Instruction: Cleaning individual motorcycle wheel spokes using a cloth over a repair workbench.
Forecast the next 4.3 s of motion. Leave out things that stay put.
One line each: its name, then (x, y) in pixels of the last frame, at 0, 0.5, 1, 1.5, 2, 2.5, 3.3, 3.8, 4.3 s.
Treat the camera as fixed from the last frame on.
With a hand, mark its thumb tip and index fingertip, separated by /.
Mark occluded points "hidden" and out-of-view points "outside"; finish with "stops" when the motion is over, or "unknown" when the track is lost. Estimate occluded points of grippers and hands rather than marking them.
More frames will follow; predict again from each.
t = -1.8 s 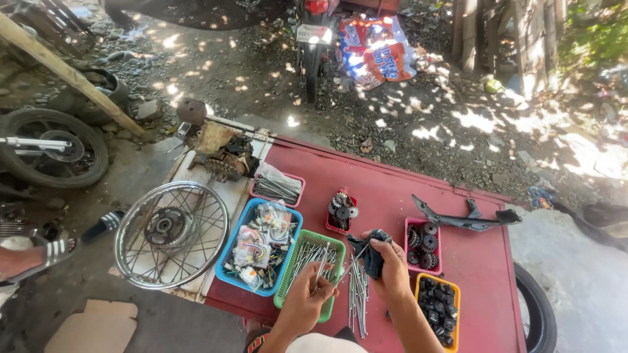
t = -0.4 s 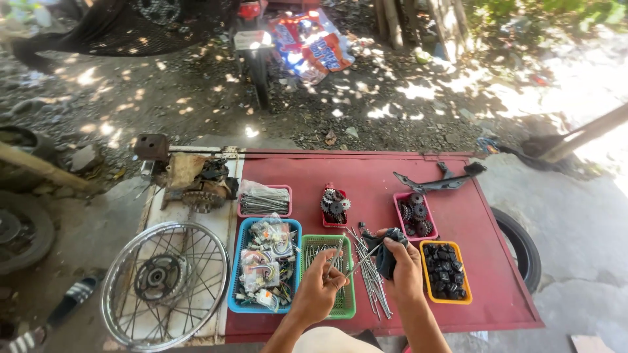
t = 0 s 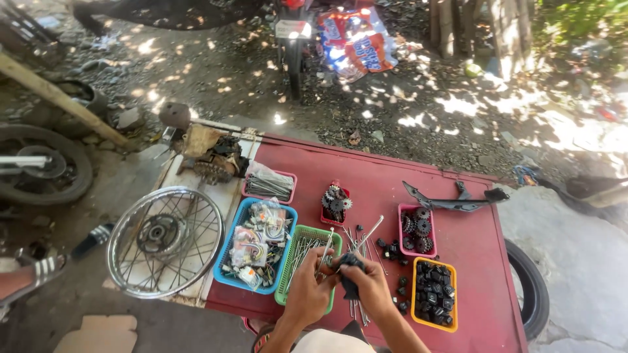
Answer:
dark cleaning cloth: (349, 273) (345, 267) (359, 257) (372, 264) (355, 260) (340, 271) (326, 288) (369, 280) (381, 258)
silver wheel spoke: (361, 243) (354, 236) (339, 260) (344, 268) (359, 242) (350, 235) (345, 266) (360, 272) (356, 279)
silver wheel spoke: (326, 250) (321, 249) (309, 253) (321, 260) (325, 249) (312, 244) (317, 257) (320, 266) (333, 282)
left hand: (336, 280)/(334, 252) (338, 283)/(334, 253) (315, 276)/(322, 250) (315, 282)/(325, 258) (337, 278)/(332, 249) (333, 277)/(327, 249) (312, 291)/(322, 262) (331, 298)/(335, 268) (343, 302)/(343, 276)
right hand: (343, 269)/(334, 262) (342, 266)/(332, 261) (361, 251)/(357, 241) (375, 256)/(369, 246) (353, 255)/(344, 251) (335, 269)/(325, 267) (323, 283)/(321, 276) (369, 271)/(363, 262) (380, 250)/(371, 244)

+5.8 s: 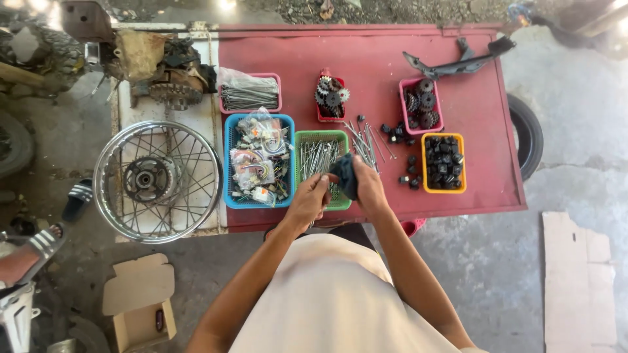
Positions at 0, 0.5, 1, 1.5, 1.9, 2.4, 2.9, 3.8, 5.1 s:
dark cleaning cloth: (344, 176) (379, 162) (360, 170) (349, 178) (372, 165) (378, 166) (403, 135) (398, 150) (377, 138)
silver wheel spoke: hidden (365, 175) (364, 145) (366, 155) (363, 167) (386, 134) (380, 156) (370, 162) (360, 151)
silver wheel spoke: hidden (353, 188) (339, 177) (331, 167) (326, 178) (363, 160) (351, 166) (341, 162) (330, 160)
left hand: (325, 178)/(338, 181) (358, 180)/(371, 198) (348, 183)/(356, 191) (337, 185)/(335, 193) (344, 194)/(338, 197) (368, 172)/(375, 176) (371, 181)/(368, 179) (351, 185)/(347, 188) (353, 178)/(348, 178)
right hand: (355, 152)/(344, 173) (367, 157)/(368, 165) (356, 154)/(352, 170) (354, 167)/(343, 166) (378, 154)/(365, 152) (377, 158)/(365, 159) (409, 122)/(395, 119) (404, 139)/(399, 133) (379, 130)/(376, 122)

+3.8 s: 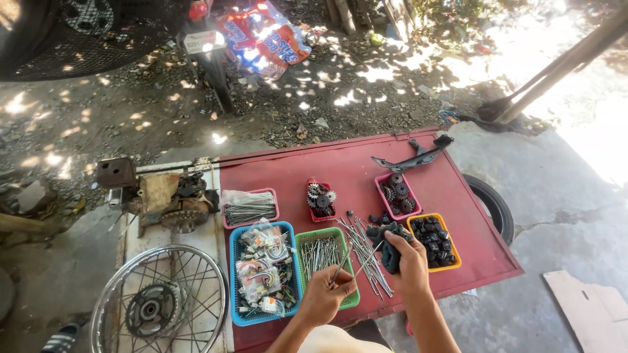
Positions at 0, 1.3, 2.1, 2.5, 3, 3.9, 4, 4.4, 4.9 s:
dark cleaning cloth: (390, 245) (368, 236) (375, 255) (382, 235) (370, 261) (380, 254) (370, 263) (384, 236) (371, 250)
silver wheel spoke: (368, 260) (356, 251) (361, 260) (374, 229) (361, 231) (361, 264) (369, 249) (369, 251) (362, 239)
left hand: (356, 286)/(353, 290) (355, 278)/(351, 279) (349, 285)/(346, 289) (371, 269)/(370, 271) (362, 273)/(366, 275) (352, 289)/(345, 291) (351, 283)/(348, 287) (368, 279)/(357, 283) (368, 281)/(366, 281)
right hand: (392, 234)/(386, 230) (368, 229)/(363, 222) (378, 248)/(378, 240) (380, 229)/(374, 220) (366, 258)/(357, 256) (379, 245)/(378, 241) (368, 256)/(366, 251) (381, 231)/(378, 225) (365, 245)/(358, 244)

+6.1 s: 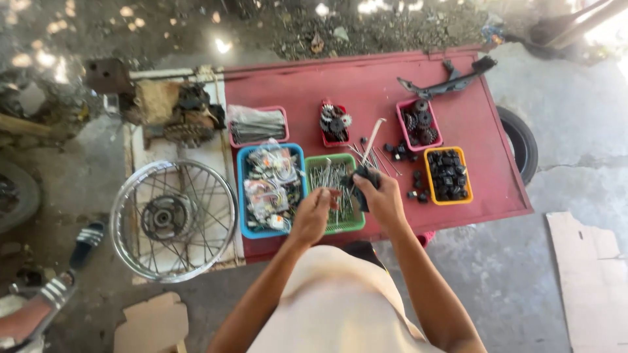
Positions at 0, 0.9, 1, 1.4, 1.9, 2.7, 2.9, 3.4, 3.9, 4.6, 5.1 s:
dark cleaning cloth: (362, 186) (344, 194) (343, 191) (368, 164) (362, 191) (393, 146) (378, 180) (372, 169) (397, 178) (410, 143) (377, 179)
silver wheel spoke: hidden (332, 203) (332, 201) (351, 171) (377, 161) (386, 157) (382, 134) (363, 169) (372, 195) (389, 187) (377, 144)
silver wheel spoke: (325, 183) (328, 214) (326, 210) (338, 183) (341, 189) (364, 183) (345, 162) (327, 194) (345, 203) (377, 187) hidden
left hand: (326, 193)/(340, 197) (332, 209)/(349, 221) (330, 202)/(347, 218) (333, 194)/(345, 203) (349, 201)/(353, 204) (383, 196)/(386, 197) (368, 189)/(365, 189) (346, 208)/(348, 208) (350, 223)/(353, 226) (385, 203)/(390, 202) (371, 197)/(369, 196)
right hand: (356, 176)/(358, 183) (333, 191)/(336, 196) (330, 191)/(335, 195) (363, 153)/(363, 163) (360, 173)/(353, 187) (397, 133)/(386, 129) (375, 173)/(363, 174) (373, 160)/(364, 154) (402, 169)/(395, 163) (413, 135)/(401, 131) (373, 174)/(366, 175)

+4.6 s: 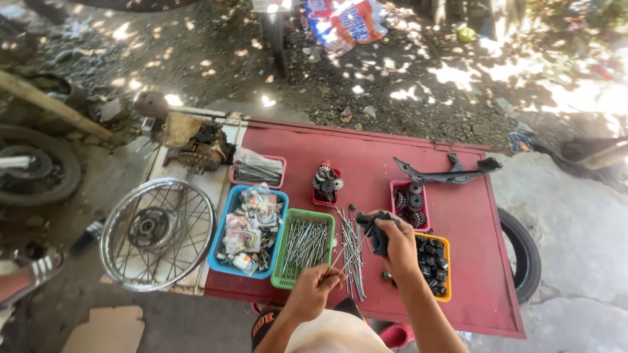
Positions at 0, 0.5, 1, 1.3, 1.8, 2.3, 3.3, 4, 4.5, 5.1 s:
dark cleaning cloth: (377, 229) (333, 254) (318, 262) (351, 250) (331, 253) (362, 221) (320, 266) (348, 233) (363, 231) (323, 272)
silver wheel spoke: (345, 266) (345, 221) (343, 230) (333, 254) (346, 215) (340, 249) (341, 235) (349, 217) (350, 241) (321, 242)
silver wheel spoke: (335, 262) hidden hidden hidden hidden hidden hidden hidden (328, 249) (297, 249)
left hand: (338, 280)/(344, 281) (328, 269)/(325, 268) (312, 273)/(305, 268) (312, 274)/(307, 277) (326, 259)/(319, 259) (327, 275)/(332, 277) (309, 278)/(300, 274) (327, 264)/(326, 260) (334, 270)/(341, 269) (294, 254)/(305, 261)
right hand: (381, 223)/(371, 215) (330, 248)/(324, 246) (318, 257)/(312, 252) (354, 242)/(350, 233) (328, 247)/(319, 242) (365, 212)/(355, 207) (318, 257)/(314, 265) (347, 222)/(338, 221) (364, 227)/(358, 209) (315, 269)/(319, 277)

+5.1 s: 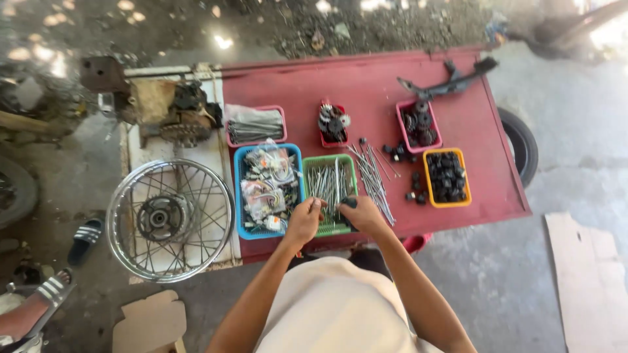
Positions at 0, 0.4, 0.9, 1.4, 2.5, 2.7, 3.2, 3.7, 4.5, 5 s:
dark cleaning cloth: (348, 209) (345, 228) (361, 179) (378, 182) (381, 174) (398, 159) (393, 163) (376, 156) (385, 159) (394, 159)
silver wheel spoke: (316, 196) (315, 210) (354, 170) (375, 153) (362, 188) (377, 181) (384, 156) (376, 144) (366, 167) (394, 139)
left hand: (316, 201)/(326, 205) (316, 214)/(327, 217) (356, 188)/(362, 201) (374, 194)/(369, 197) (355, 211)/(358, 213) (369, 205)/(374, 203) (380, 196)/(378, 195) (363, 185)/(362, 183) (353, 193)/(355, 192) (381, 176)/(375, 178)
right hand: (339, 209)/(345, 214) (338, 226)/(346, 232) (354, 174)/(354, 184) (371, 183)/(362, 181) (381, 168)/(373, 162) (399, 151)/(388, 146) (388, 161)/(378, 161) (377, 148)/(367, 144) (382, 150)/(374, 146) (386, 155)/(378, 155)

